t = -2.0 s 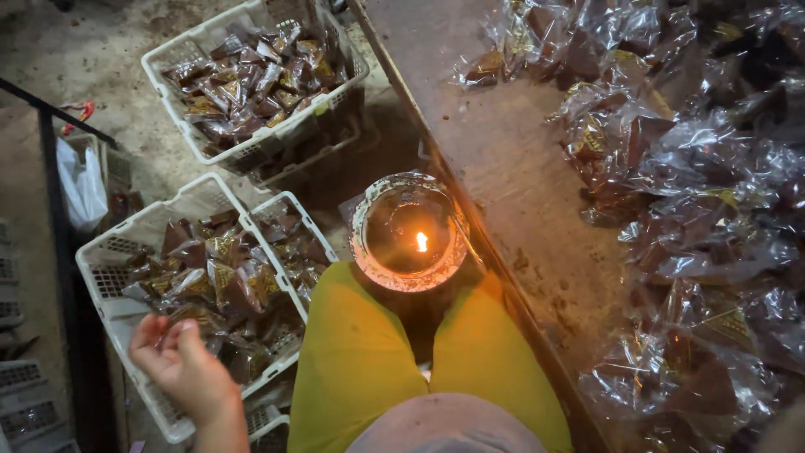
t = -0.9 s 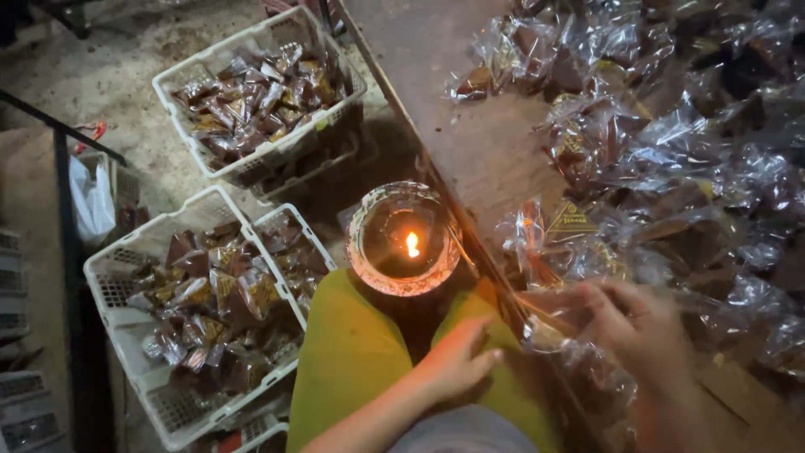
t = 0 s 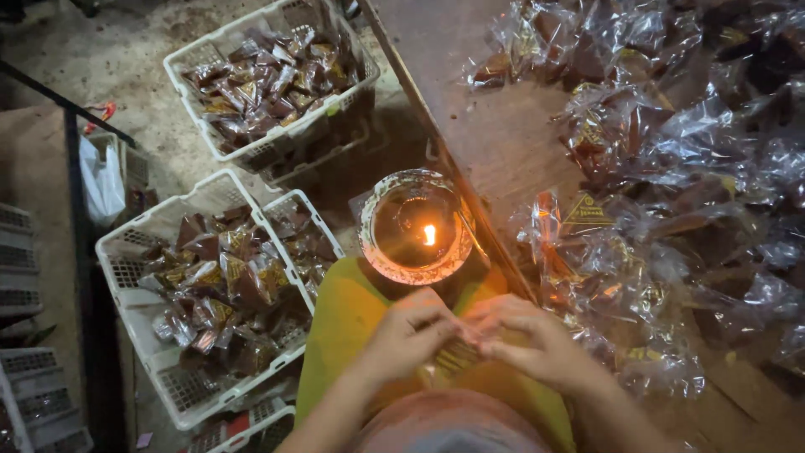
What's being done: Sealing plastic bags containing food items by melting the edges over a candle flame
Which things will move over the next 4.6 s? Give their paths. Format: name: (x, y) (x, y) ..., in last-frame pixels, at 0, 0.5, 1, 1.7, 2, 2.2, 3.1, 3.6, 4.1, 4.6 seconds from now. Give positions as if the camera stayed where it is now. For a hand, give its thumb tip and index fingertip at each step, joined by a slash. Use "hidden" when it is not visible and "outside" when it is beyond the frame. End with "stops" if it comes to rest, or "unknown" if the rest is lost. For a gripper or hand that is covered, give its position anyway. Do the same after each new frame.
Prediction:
clear bag of brown food with gold label: (453, 349) (466, 321) (425, 306) (416, 310) (332, 294) (261, 313) (275, 311) (269, 322) (260, 340) (260, 340)
clear bag of brown food with gold label: (546, 234) (546, 234) (546, 234) (546, 234) (546, 234) (546, 234) (546, 234) (546, 228) (541, 273) (474, 329)
left hand: (453, 321)/(453, 332) (472, 325)/(475, 308) (421, 283)/(428, 293) (433, 325)/(426, 289) (351, 320)/(330, 284) (264, 321)/(226, 304) (278, 316)/(263, 303) (304, 320)/(287, 301) (444, 353)/(442, 313) (473, 359)/(453, 344)
right hand: (489, 339)/(485, 322) (491, 273)/(489, 294) (433, 310)/(430, 307) (426, 300)/(443, 305) (481, 274)/(489, 283) (528, 266)/(544, 249) (514, 268)/(517, 250) (553, 250)/(559, 239) (533, 262)/(538, 257) (458, 367)/(440, 354)

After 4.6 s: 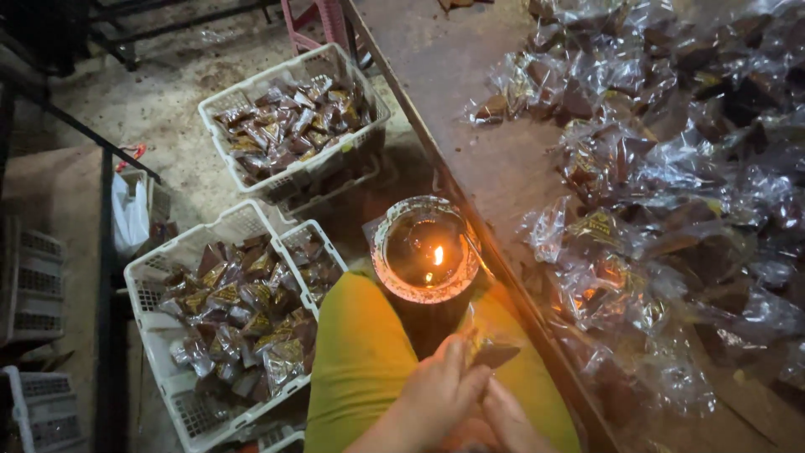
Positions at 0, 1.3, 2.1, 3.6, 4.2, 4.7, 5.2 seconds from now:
clear bag of brown food with gold label: (488, 346) (443, 379) (434, 333) (278, 300) hidden hidden hidden
clear bag of brown food with gold label: hidden hidden (563, 293) (570, 293) (531, 298) (461, 348) (436, 333)
left hand: (488, 371)/(469, 359) (425, 342)/(433, 348) (414, 308)/(418, 318) (280, 344)/(281, 339) (420, 347)/(427, 327) (438, 349)/(432, 354) (434, 355)/(433, 321)
right hand: (474, 383)/(455, 372) (468, 377)/(460, 383) (447, 342)/(438, 318) (563, 295)/(572, 294) (541, 294)/(533, 288) (512, 303)/(521, 298) (459, 326)/(449, 338)

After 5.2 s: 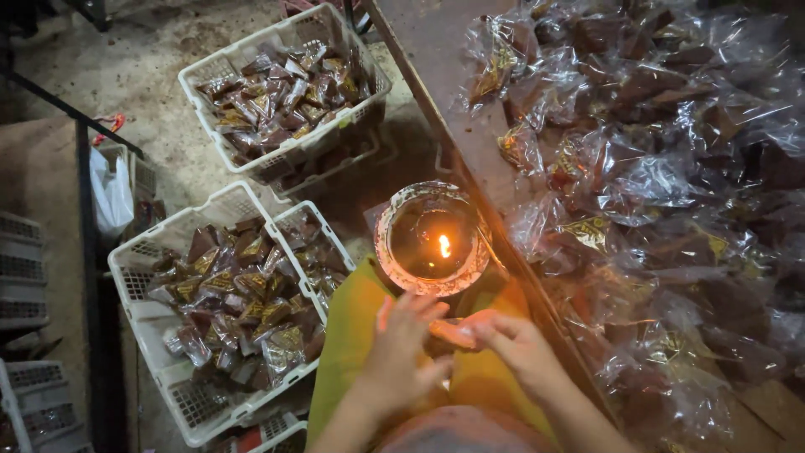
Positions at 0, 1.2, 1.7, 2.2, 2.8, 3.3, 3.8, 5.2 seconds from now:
clear bag of brown food with gold label: (450, 335) (381, 310) hidden hidden hidden hidden hidden hidden
clear bag of brown food with gold label: hidden hidden (553, 302) (487, 353) (458, 333) (451, 304) (449, 332) hidden
left hand: (447, 355)/(446, 319) (387, 326)/(367, 295) (439, 343)/(435, 307) (461, 350)/(458, 353) (462, 345)/(461, 311) (460, 325)/(464, 313) (434, 329)/(439, 289) (437, 319)/(434, 333)
right hand: (475, 327)/(463, 338) (531, 293)/(544, 284) (556, 311)/(560, 321) (528, 329)/(509, 310) (474, 320)/(463, 326) (450, 283)/(450, 292) (446, 307)/(474, 313) (496, 316)/(479, 328)

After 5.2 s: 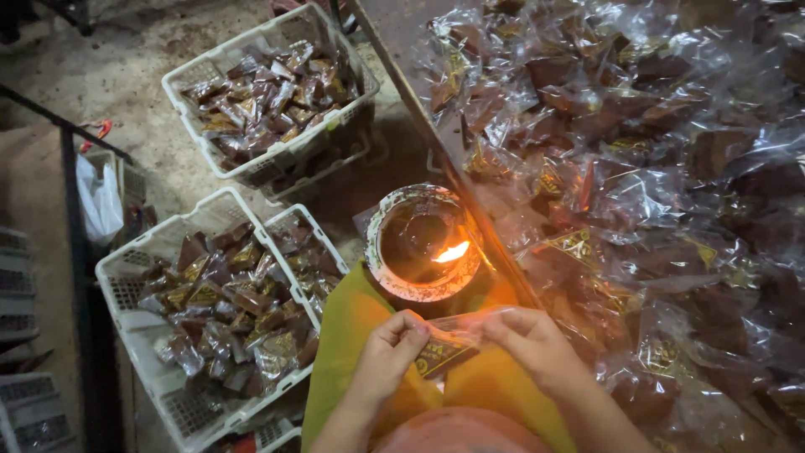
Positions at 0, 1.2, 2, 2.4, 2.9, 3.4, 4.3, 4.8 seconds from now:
clear bag of brown food with gold label: (449, 342) (433, 322) hidden hidden hidden hidden hidden hidden
clear bag of brown food with gold label: hidden hidden (511, 309) (499, 354) (455, 336) (447, 326) (277, 290) (246, 309)
clear bag of brown food with gold label: hidden hidden (524, 234) (524, 234) (524, 234) (524, 234) (533, 235) (470, 325)
left hand: (425, 326)/(423, 340) (445, 344)/(441, 308) (422, 354)/(410, 307) (477, 366)/(477, 356) (454, 355)/(449, 316) (459, 346)/(461, 334) (304, 313)/(283, 303) (457, 308)/(467, 299)
right hand: (484, 323)/(467, 334) (436, 305)/(454, 311) (539, 300)/(538, 295) (538, 291)/(546, 294) (479, 333)/(473, 342) (446, 305)/(444, 313) (526, 253)/(541, 232) (468, 344)/(462, 307)

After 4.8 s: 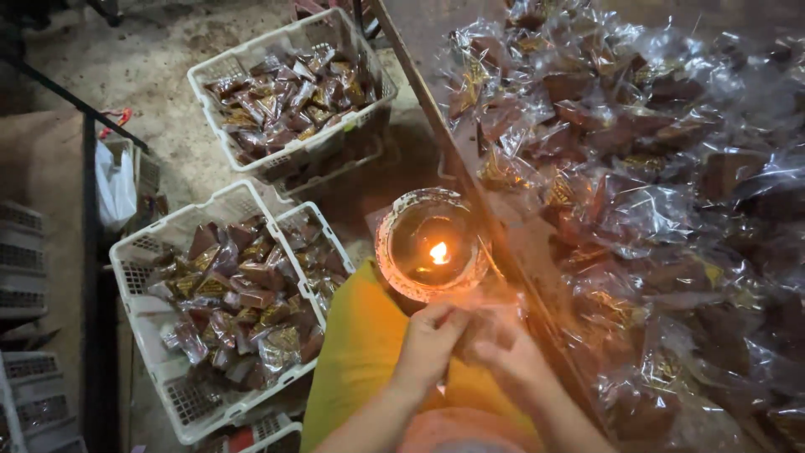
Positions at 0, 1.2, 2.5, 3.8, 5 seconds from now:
clear bag of brown food with gold label: (478, 325) (440, 307) hidden hidden hidden
clear bag of brown food with gold label: hidden hidden (513, 332) (437, 330) hidden
left hand: (465, 309)/(474, 301) (428, 321)/(430, 315) (519, 376)/(498, 305) (428, 313)/(429, 306) (480, 330)/(479, 352)
right hand: (473, 345)/(468, 310) (445, 283)/(448, 290) (519, 347)/(526, 341) (448, 324)/(465, 331) (527, 318)/(523, 322)

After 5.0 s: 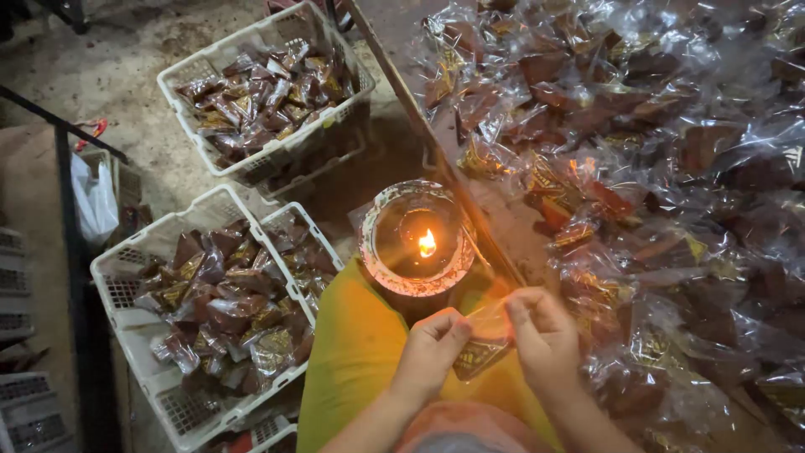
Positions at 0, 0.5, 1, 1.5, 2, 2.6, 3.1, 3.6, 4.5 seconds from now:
clear bag of brown food with gold label: (483, 340) (445, 328) (447, 323) (442, 298) (455, 348) hidden hidden hidden hidden
clear bag of brown food with gold label: hidden hidden hidden hidden (595, 275) (608, 264) (487, 325) (443, 330) (428, 327)
left hand: (465, 318)/(465, 340) (423, 289)/(418, 293) (446, 317)/(456, 326) (440, 338)/(412, 301) (429, 362)/(445, 307) (373, 321)/(372, 304) (471, 336)/(469, 314) (424, 298)/(427, 314) (419, 298)/(426, 309)
right hand: (510, 303)/(507, 307) (475, 324)/(469, 338) (443, 354)/(449, 290) (441, 294)/(434, 283) (464, 311)/(463, 312) (621, 257)/(619, 261) (522, 316)/(549, 258) (489, 336)/(479, 339) (437, 322)/(439, 333)

